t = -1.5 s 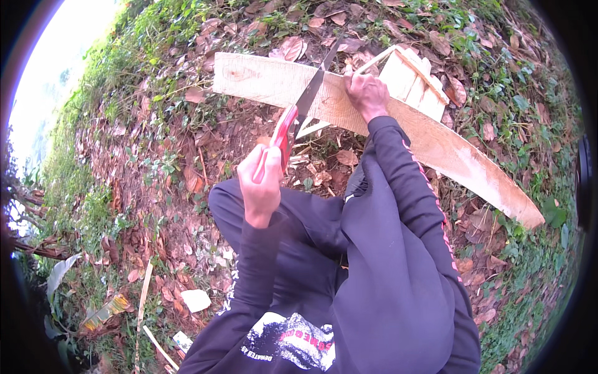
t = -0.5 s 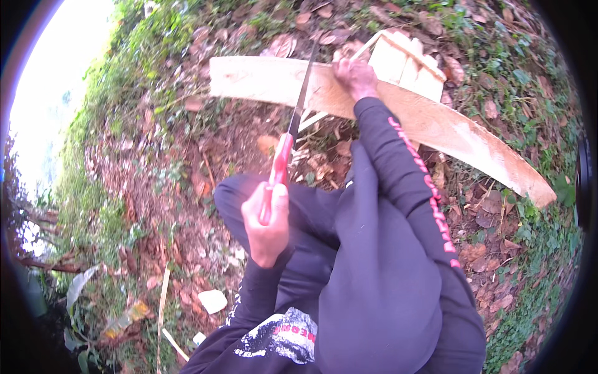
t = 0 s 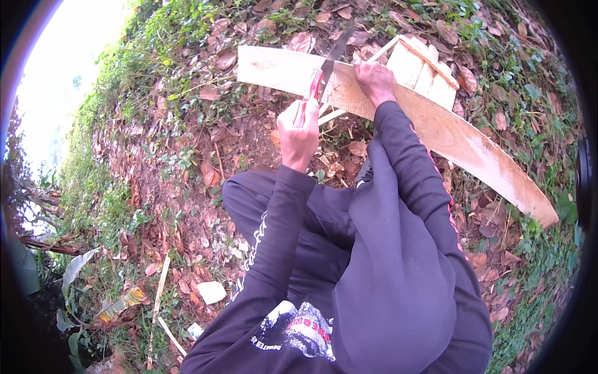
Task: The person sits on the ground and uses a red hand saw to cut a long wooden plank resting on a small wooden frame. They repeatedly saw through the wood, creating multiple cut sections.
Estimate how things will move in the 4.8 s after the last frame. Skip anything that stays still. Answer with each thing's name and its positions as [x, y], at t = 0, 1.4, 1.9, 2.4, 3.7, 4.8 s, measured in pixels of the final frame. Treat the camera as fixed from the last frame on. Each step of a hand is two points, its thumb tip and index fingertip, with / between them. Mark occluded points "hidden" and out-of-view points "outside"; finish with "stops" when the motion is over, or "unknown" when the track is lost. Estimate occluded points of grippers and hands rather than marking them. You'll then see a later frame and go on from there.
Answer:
red-handled hand saw: [323, 75] hidden [298, 126] [304, 125] [294, 141] [284, 189]
right hand: [357, 59]/[364, 76] [424, 88]/[427, 97] [426, 90]/[427, 98] [419, 81]/[422, 78] [360, 59]/[368, 71] [361, 61]/[368, 69]

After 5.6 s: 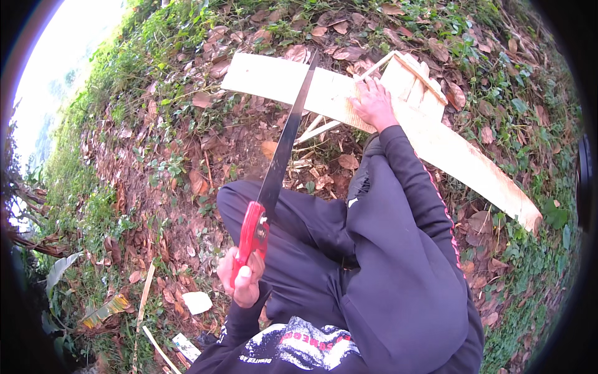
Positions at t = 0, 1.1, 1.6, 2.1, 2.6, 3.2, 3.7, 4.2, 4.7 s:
red-handled hand saw: [271, 190] [309, 136] [326, 83] [307, 140] [324, 89] [307, 146] [325, 86] [309, 144] [323, 96]
left hand: [245, 266]/[250, 266] [290, 188]/[293, 194] [314, 118]/[315, 128] [290, 192]/[294, 196] [313, 131]/[313, 135] [290, 199]/[294, 199] [315, 123]/[319, 128] [294, 195]/[296, 196] [312, 136]/[315, 140]

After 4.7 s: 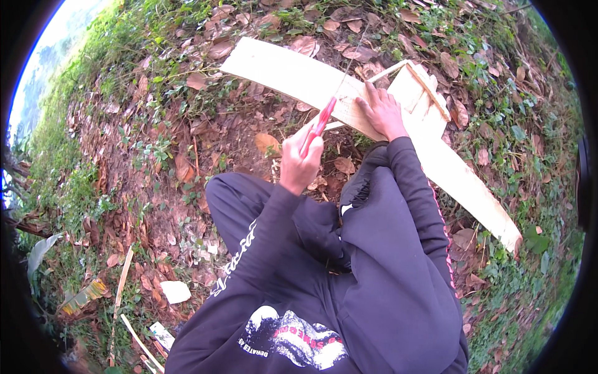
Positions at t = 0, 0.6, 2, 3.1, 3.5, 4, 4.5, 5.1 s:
red-handled hand saw: [334, 98] [326, 114] [318, 137] [307, 155] [345, 87] [319, 134] [322, 119] [345, 76]
left hand: [316, 139]/[318, 143] [311, 159]/[313, 159] [298, 190]/[297, 192] [291, 205]/[291, 204] [333, 130]/[331, 133] [306, 181]/[302, 183] [303, 175]/[304, 171] [329, 118]/[326, 122]
right hand: [359, 99]/[369, 82] [359, 99]/[369, 82] [357, 100]/[367, 84] [354, 135]/[368, 82] [363, 132]/[366, 81] stops

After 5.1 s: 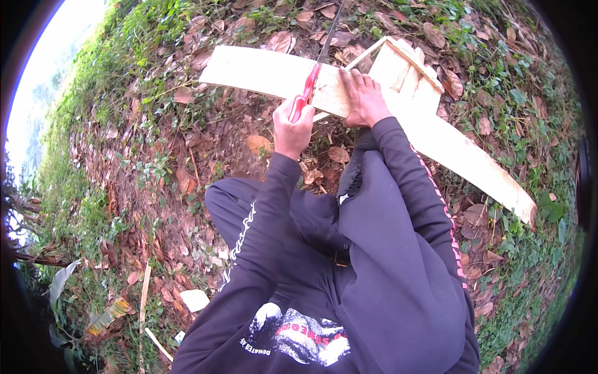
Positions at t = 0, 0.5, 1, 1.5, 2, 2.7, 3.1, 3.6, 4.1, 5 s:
red-handled hand saw: [318, 65] [294, 142] [275, 43] [230, 126] [221, 148] [287, 132] [291, 133] [289, 138] [289, 118] [294, 127]
long wooden plank: [379, 107] [379, 107] [380, 104] [383, 100] [394, 82] [396, 88] [397, 89] [399, 91] [401, 91] [396, 87]
left hand: [309, 111]/[306, 115] [285, 196]/[286, 191] [267, 82]/[268, 93] [217, 192]/[228, 188] [198, 246]/[217, 231] [257, 208]/[263, 212] [263, 213]/[268, 212] [264, 214]/[268, 216] [262, 179]/[265, 188] [277, 193]/[273, 203]
right hand: [352, 117]/[344, 67] [352, 117]/[346, 66] [350, 120]/[346, 69] [354, 111]/[348, 73] [367, 67]/[372, 61] [364, 65]/[380, 60] [362, 63]/[379, 58] [364, 65]/[379, 56] [365, 72]/[380, 55] [360, 74]/[363, 60]

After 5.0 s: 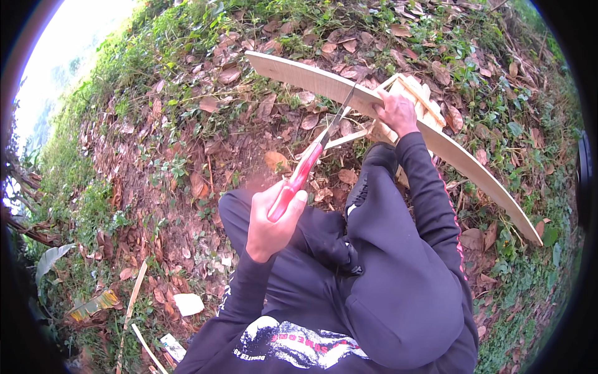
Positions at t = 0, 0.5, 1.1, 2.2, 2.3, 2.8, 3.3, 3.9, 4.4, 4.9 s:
red-handled hand saw: [322, 142] [300, 188] [305, 186] [315, 143] [326, 113] [334, 108] [335, 125] [322, 160] [332, 148] [350, 106]
long wooden plank: [404, 119] [392, 141] [392, 139] [390, 139] [394, 139] [394, 140] [386, 136] [387, 134] [390, 132] [400, 127]
left hand: [302, 195]/[297, 204] [279, 235]/[270, 242] [283, 235]/[276, 245] [285, 218]/[293, 181] [304, 142]/[309, 130] [302, 160]/[309, 163] [314, 165]/[319, 173] [303, 196]/[306, 207] [314, 183]/[315, 193] [336, 169]/[332, 165]
right hand: [374, 106]/[378, 93] [367, 139]/[366, 126] [365, 129]/[366, 119] [360, 125]/[373, 116] [361, 126]/[372, 116] [362, 129]/[372, 115] [368, 139]/[367, 121] [373, 137]/[366, 117] [377, 136]/[369, 116] [382, 123]/[379, 115]

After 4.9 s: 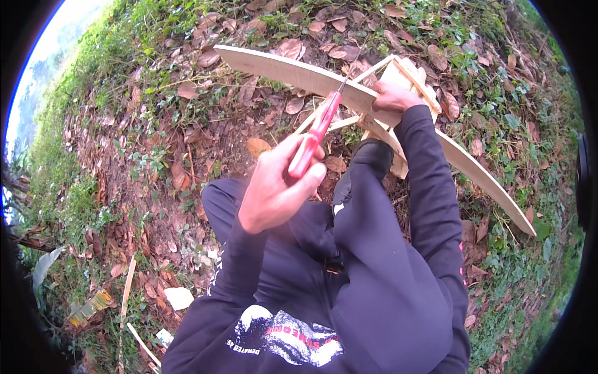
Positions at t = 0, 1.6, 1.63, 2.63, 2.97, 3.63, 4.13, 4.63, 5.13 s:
red-handled hand saw: [339, 92] [348, 85] [349, 86] [348, 84] [339, 108] [330, 117] [315, 131] [293, 156] [313, 119]
long wooden plank: [392, 112] [402, 119] [402, 119] [403, 114] [386, 131] [385, 134] [394, 140] [377, 159] [380, 132]
left hand: [323, 165]/[318, 161] [333, 119]/[332, 129] [334, 119]/[333, 129] [326, 106]/[329, 118] [320, 132]/[317, 148] [312, 148]/[311, 162] [312, 150]/[309, 158] [279, 190]/[281, 198] [305, 159]/[304, 163]
right hand: [374, 107]/[369, 98] [380, 77]/[395, 78] [382, 78]/[398, 74] [405, 76]/[408, 91] [386, 105]/[389, 109] [388, 106]/[390, 117] [408, 130]/[417, 133] [400, 136]/[406, 143] [386, 105]/[392, 111]

